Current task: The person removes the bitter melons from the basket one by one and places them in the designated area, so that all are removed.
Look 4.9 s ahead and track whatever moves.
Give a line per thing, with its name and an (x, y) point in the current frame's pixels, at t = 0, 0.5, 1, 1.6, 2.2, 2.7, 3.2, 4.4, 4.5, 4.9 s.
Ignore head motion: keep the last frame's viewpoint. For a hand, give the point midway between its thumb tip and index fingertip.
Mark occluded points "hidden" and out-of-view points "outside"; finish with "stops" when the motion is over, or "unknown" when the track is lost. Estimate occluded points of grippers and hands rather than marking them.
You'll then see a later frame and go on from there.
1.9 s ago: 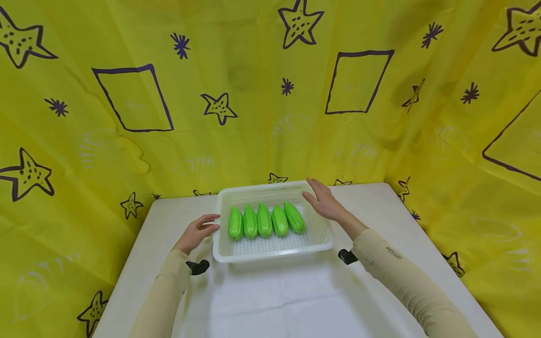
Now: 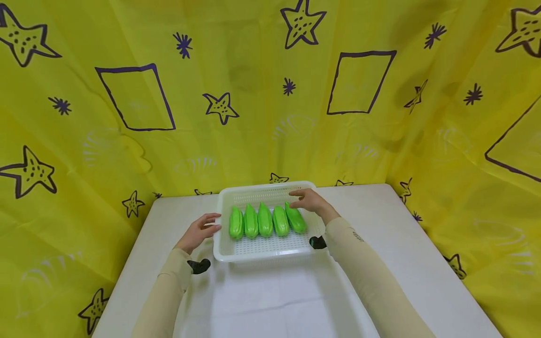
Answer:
green bitter melon: (296, 219) (296, 219) (296, 219) (294, 218) (295, 218) (295, 211) (296, 202) (318, 192) (320, 192) (331, 190)
right hand: (293, 200) (293, 209) (293, 209) (292, 213) (293, 213) (292, 206) (293, 198) (319, 186) (321, 185) (332, 183)

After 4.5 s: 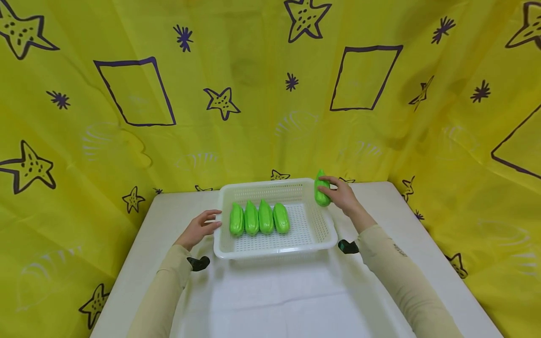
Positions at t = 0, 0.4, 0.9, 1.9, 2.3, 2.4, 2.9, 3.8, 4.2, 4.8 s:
green bitter melon: (322, 190) (333, 188) (342, 194) (340, 210) stops
right hand: (323, 183) (334, 181) (343, 190) (340, 207) (337, 207) (337, 206) (338, 205) (339, 204) (342, 200) (340, 183)

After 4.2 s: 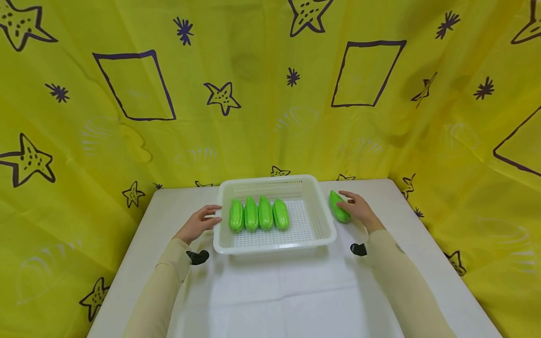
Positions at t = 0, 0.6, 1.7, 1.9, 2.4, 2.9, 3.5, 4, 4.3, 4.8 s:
right hand: (343, 197) (341, 181) (314, 172) (308, 171) (296, 181) (290, 191) (285, 195) (281, 201) (280, 204) (278, 208)

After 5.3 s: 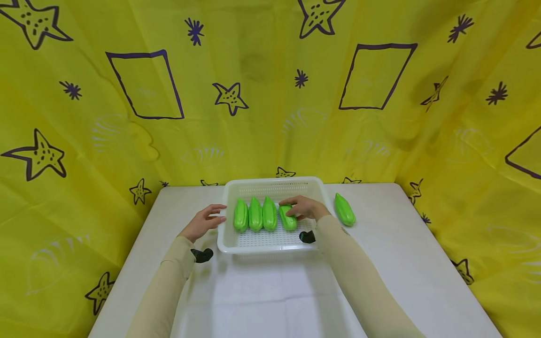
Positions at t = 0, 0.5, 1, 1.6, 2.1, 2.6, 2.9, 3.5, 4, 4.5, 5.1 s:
green bitter melon: (287, 216) (290, 216) (292, 214) (295, 202) (302, 193) (318, 190) (334, 193) (361, 200) (366, 205) (362, 210) (362, 211)
right hand: (286, 211) (286, 211) (289, 208) (289, 197) (299, 184) (317, 180) (334, 182) (362, 189) (367, 196) (362, 203) (362, 204)

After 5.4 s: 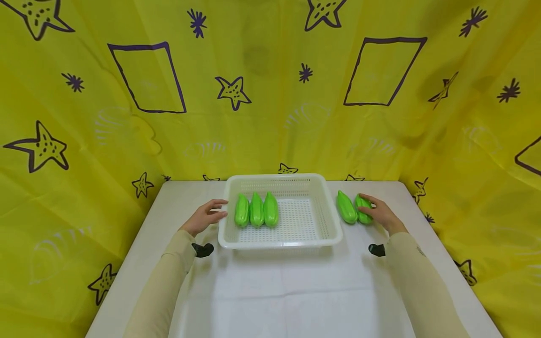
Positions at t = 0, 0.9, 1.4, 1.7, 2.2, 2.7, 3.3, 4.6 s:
right hand: (363, 202) (365, 195) (364, 180) (358, 173) (344, 168) (323, 168) (295, 180) (273, 198)

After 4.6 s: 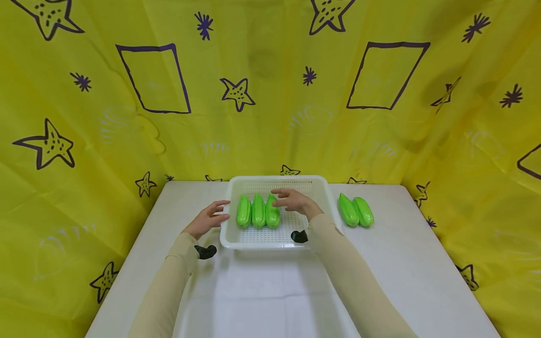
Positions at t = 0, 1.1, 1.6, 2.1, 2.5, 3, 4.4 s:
green bitter melon: (273, 212) (274, 212) (278, 211) (281, 212) (283, 210) (284, 206) (326, 191)
right hand: (276, 199) (272, 207) (275, 208) (277, 208) (279, 206) (279, 202) (329, 182)

